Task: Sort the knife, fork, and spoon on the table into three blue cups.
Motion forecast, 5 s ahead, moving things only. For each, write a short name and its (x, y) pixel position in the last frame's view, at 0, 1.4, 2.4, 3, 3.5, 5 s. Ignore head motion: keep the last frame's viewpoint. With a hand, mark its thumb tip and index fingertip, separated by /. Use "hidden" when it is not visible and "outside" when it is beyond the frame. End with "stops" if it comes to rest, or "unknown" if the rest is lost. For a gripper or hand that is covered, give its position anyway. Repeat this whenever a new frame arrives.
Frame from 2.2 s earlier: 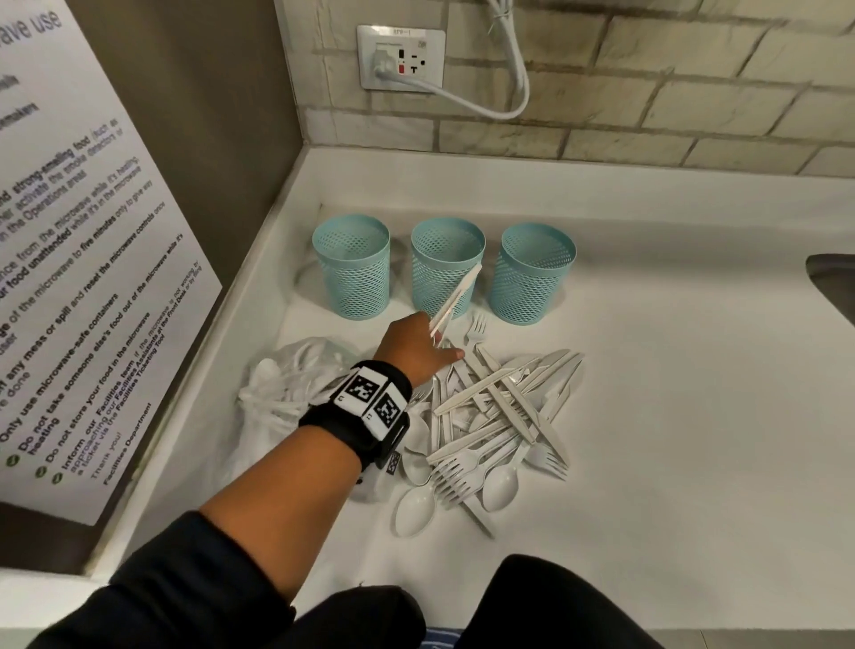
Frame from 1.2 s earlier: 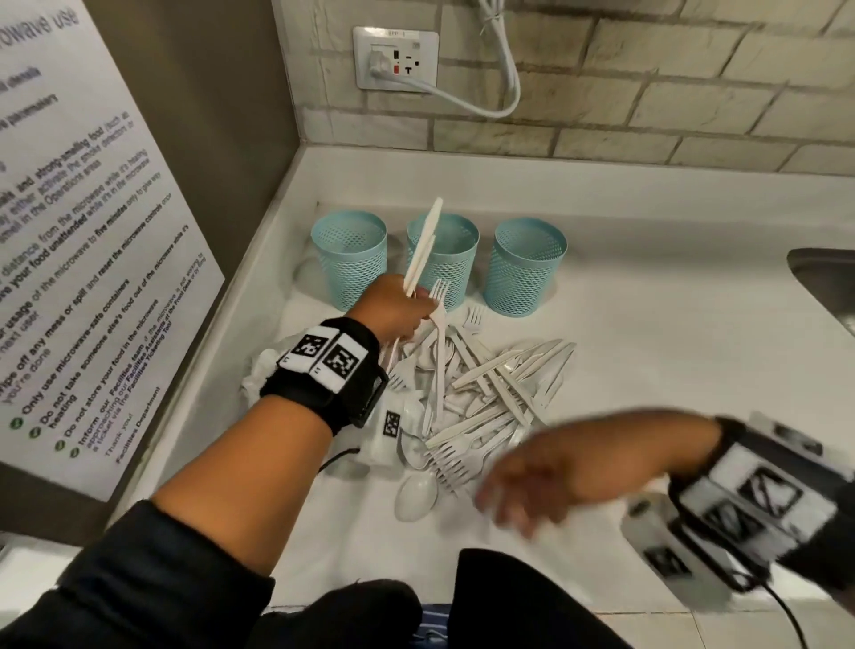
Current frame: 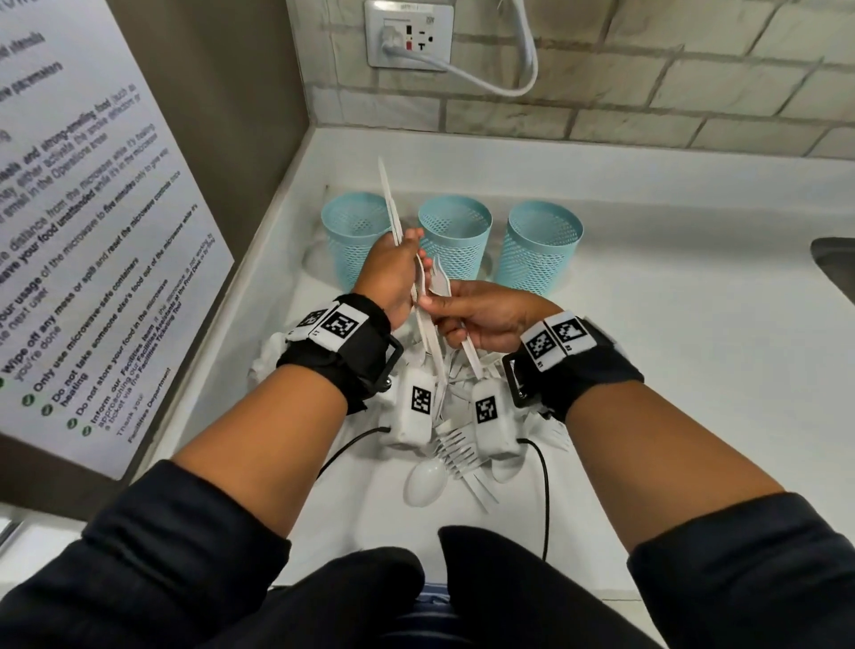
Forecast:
white plastic fork: (456, 318) (467, 272) (434, 209) stops
white plastic spoon: (426, 314) (423, 283) (426, 274) (488, 241) (585, 199) hidden
white plastic knife: (393, 214) (387, 220) (391, 225) (419, 218) (422, 231) (406, 243)
white plastic knife: hidden (409, 271) (411, 262) (443, 271) (443, 274) (470, 195)
left hand: (411, 232)/(427, 231) (415, 246)/(422, 235) (419, 245)/(427, 235) (443, 231)/(451, 225) (438, 233)/(457, 231) (430, 232)/(457, 243)
right hand: (415, 302)/(420, 303) (455, 201)/(427, 244) (448, 192)/(472, 163) (503, 160)/(495, 186) (613, 157)/(599, 177) (472, 164)/(467, 177)

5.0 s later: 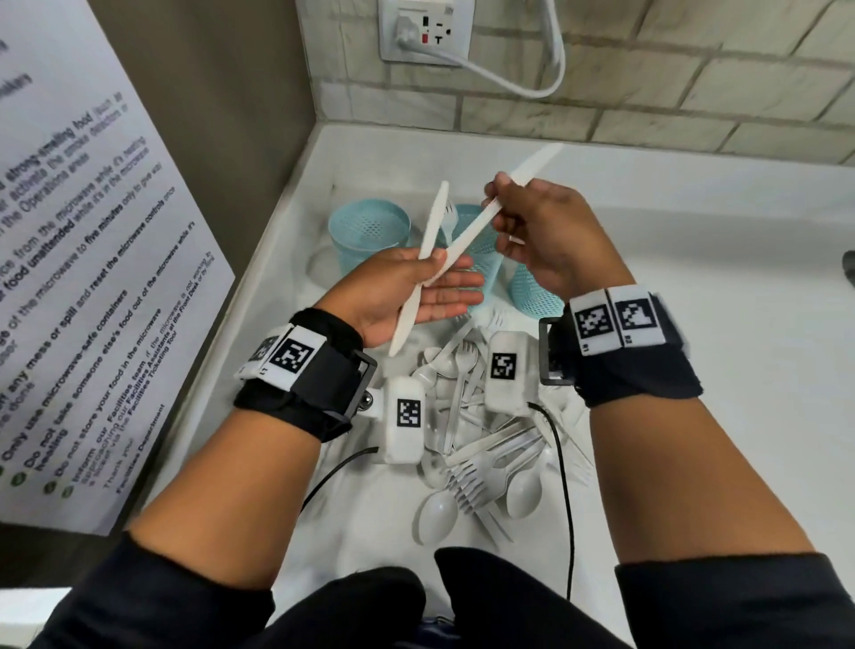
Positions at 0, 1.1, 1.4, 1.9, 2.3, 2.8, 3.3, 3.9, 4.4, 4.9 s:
white plastic knife: (421, 265) (430, 255) (440, 290) (450, 130) (393, 185) (396, 224) stops
white plastic knife: (490, 211) (472, 305) (433, 300) (460, 148) (436, 183) (407, 226) stops
left hand: (446, 251)/(476, 263) (415, 240)/(423, 243) (422, 255)/(431, 254) (415, 307)/(421, 310) (417, 333)/(419, 332) (443, 355)/(419, 356) (471, 385)/(429, 346) (450, 354)/(430, 339) (452, 339)/(434, 336) (489, 342)/(486, 343)
right hand: (494, 178)/(489, 193) (453, 277)/(449, 289) (423, 278)/(417, 290) (460, 116)/(463, 128) (378, 181)/(399, 182) (457, 244)/(457, 229) (508, 366)/(546, 369) (489, 371)/(526, 337) (494, 376)/(538, 372) (485, 372)/(488, 363)

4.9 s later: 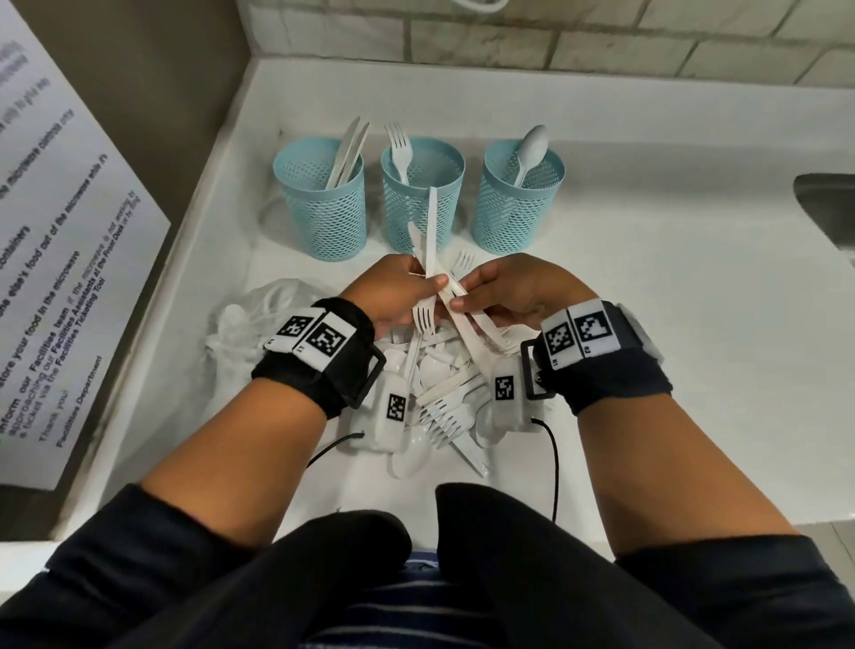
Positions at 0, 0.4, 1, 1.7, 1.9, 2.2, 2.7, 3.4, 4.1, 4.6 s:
white plastic spoon: hidden hidden (501, 386) (501, 363) (490, 339) (465, 318) (440, 305) (466, 208) (577, 116) hidden
white plastic fork: (427, 268) (406, 305) (400, 309) hidden hidden hidden hidden hidden (381, 257) (376, 262)
white plastic fork: hidden hidden hidden (487, 254) (466, 226) (428, 201) (387, 181) (356, 181) (408, 211) (399, 205)
white plastic knife: hidden hidden hidden hidden hidden hidden (380, 256) (371, 261) (396, 270) (395, 267)
left hand: (450, 278)/(448, 281) (429, 264)/(438, 273) (424, 248)/(434, 241) (453, 265)/(457, 278) (456, 264)/(455, 276) (452, 251)/(449, 256) (421, 217)/(424, 228) (397, 212)/(398, 218) (430, 230)/(444, 233) (425, 225)/(439, 226)
right hand: (449, 310)/(452, 301) (517, 280)/(533, 282) (496, 318)/(516, 309) (479, 268)/(496, 228) (462, 245)/(471, 206) (427, 226)/(432, 192) (429, 259)/(430, 267) (463, 203)/(474, 198) (576, 95)/(578, 114) (419, 185)/(446, 212)

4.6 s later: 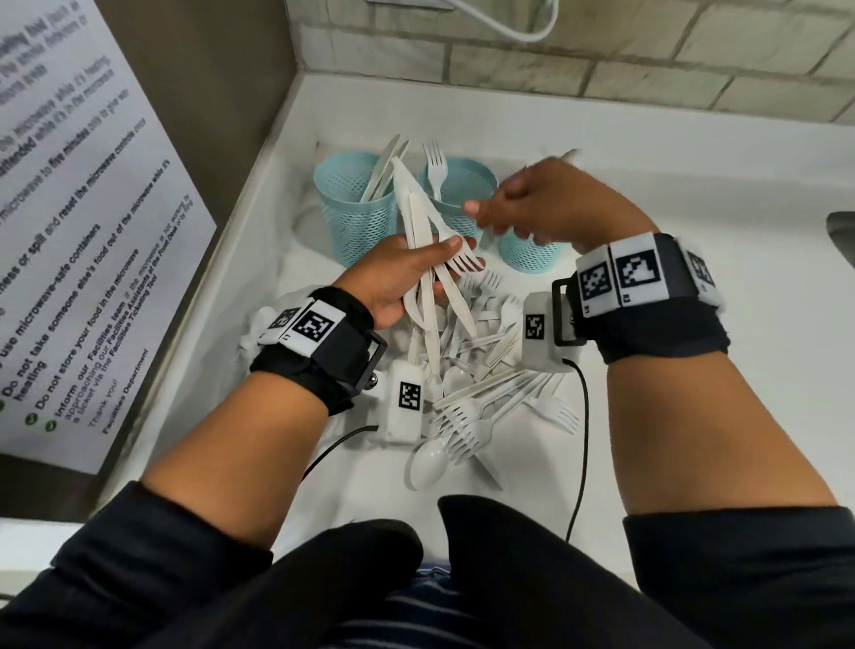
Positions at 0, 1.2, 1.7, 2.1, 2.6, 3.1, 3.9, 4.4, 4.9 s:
white plastic fork: (409, 274) (395, 226) (374, 205) (364, 201) (364, 200) (345, 193) (388, 232) (407, 261) (404, 257)
white plastic fork: (436, 221) (413, 188) (379, 177) (367, 175) (365, 172) (353, 161) (384, 214) (398, 237) (397, 234)
white plastic knife: (448, 284) (463, 274) (477, 264) (491, 265) (494, 240) (510, 239) (541, 216) (542, 183) (529, 170)
white plastic knife: (426, 281) (423, 257) (408, 229) (420, 245) (454, 264) (508, 263) (533, 235) (544, 197) (535, 181)
white plastic knife: hidden (429, 321) (435, 305) (431, 296) (433, 286) (433, 270) (480, 212) (524, 209) (525, 185)
left hand: (460, 242)/(473, 243) (439, 203)/(459, 209) (415, 178)/(429, 183) (396, 174)/(416, 179) (398, 168)/(423, 179) (365, 156)/(391, 157) (415, 208)/(433, 214) (441, 246)/(457, 252) (433, 241)/(452, 243)
right hand: (458, 203)/(480, 230) (446, 281)/(444, 298) (449, 314)/(450, 314) (459, 314)/(460, 325) (461, 280)/(464, 294) (469, 288)/(479, 281) (509, 193)/(497, 198) (566, 132)/(547, 140) (496, 145)/(479, 177)

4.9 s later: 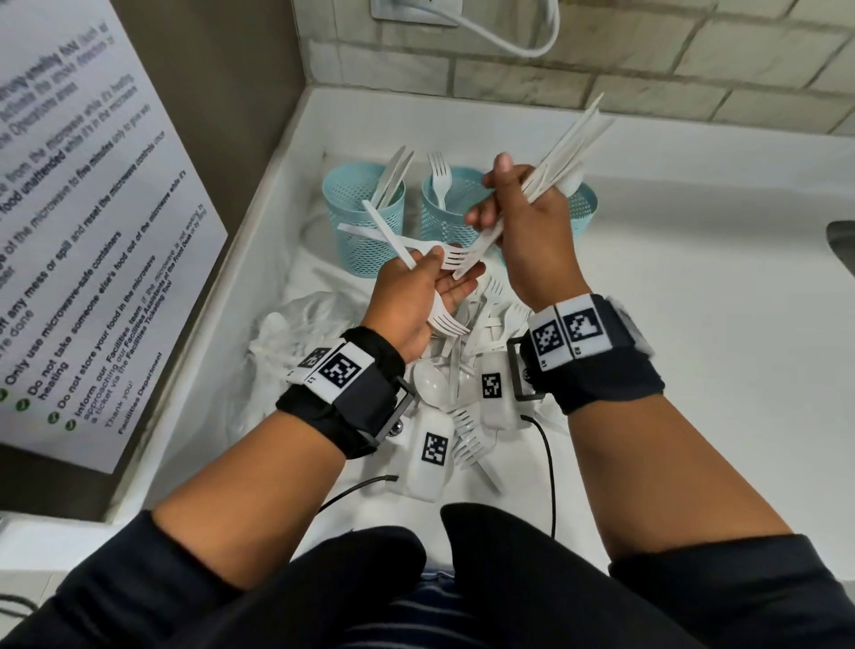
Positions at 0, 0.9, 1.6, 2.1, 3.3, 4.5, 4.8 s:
white plastic fork: (410, 265) (364, 267) (353, 263) (381, 261) (416, 226) (444, 276) (462, 199)
white plastic fork: (403, 242) (365, 242) (361, 236) (412, 247) (423, 268) (439, 270) (479, 206)
white plastic knife: (533, 181) (416, 129) hidden hidden (394, 178) stops
white plastic knife: (538, 191) (421, 130) hidden hidden (402, 181) stops
white plastic knife: (529, 195) (413, 137) hidden hidden (406, 187) stops
left hand: (439, 249)/(457, 251) (391, 257)/(408, 249) (382, 254)/(399, 248) (423, 257)/(443, 259) (433, 245)/(454, 266) (392, 178)/(417, 193) (424, 201)/(451, 222)
right hand: (501, 157)/(484, 188) (371, 156)/(375, 160) (352, 152)/(399, 121) (380, 169)/(386, 130) (423, 192)/(431, 191) (413, 247)/(420, 283) (445, 209)/(440, 199)

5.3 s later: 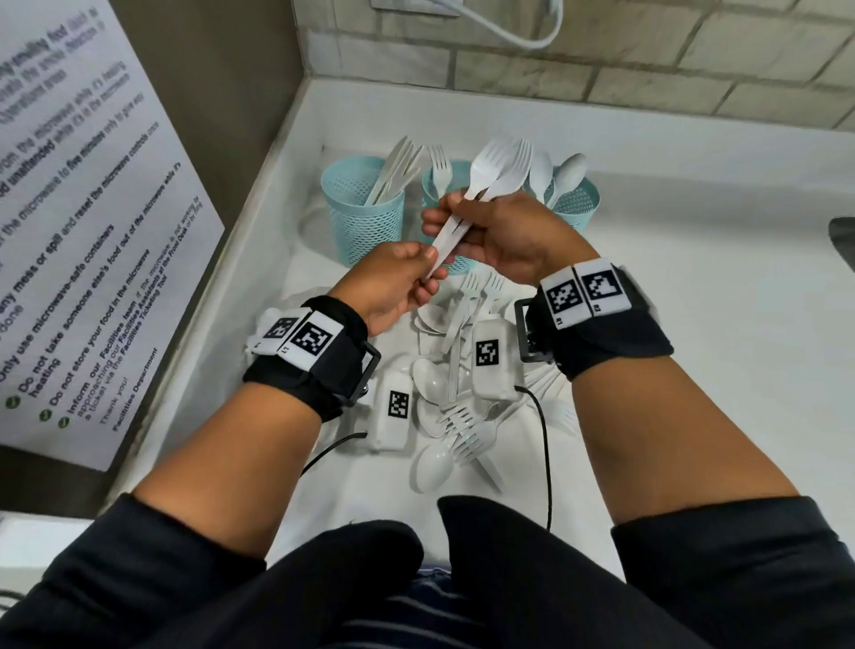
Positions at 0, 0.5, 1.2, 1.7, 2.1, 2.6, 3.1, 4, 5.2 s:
white plastic fork: (465, 201) (504, 129) (456, 179) stops
white plastic fork: (482, 203) (515, 133) (471, 180) stops
bunch of white plastic forks: hidden hidden hidden hidden hidden (462, 291) (449, 318) (449, 311) (443, 270)
bunch of white plastic cutlery: hidden hidden (522, 339) (506, 351) (501, 345) (545, 329) (529, 355) (479, 354) (527, 262)
left hand: (435, 249)/(453, 258) (426, 290)/(429, 290) (462, 329)/(424, 302) (473, 318)/(441, 307) (471, 320)/(441, 299) (446, 297)/(431, 296) (454, 327)/(421, 322) (465, 347)/(419, 324) (452, 265)/(443, 265)
right hand: (452, 193)/(443, 199) (474, 138)/(468, 149) (511, 250)/(520, 261) (506, 312)/(540, 321) (509, 330)/(518, 325) (540, 310)/(530, 309) (503, 340)/(508, 342) (473, 332)/(484, 336) (515, 244)/(508, 252)

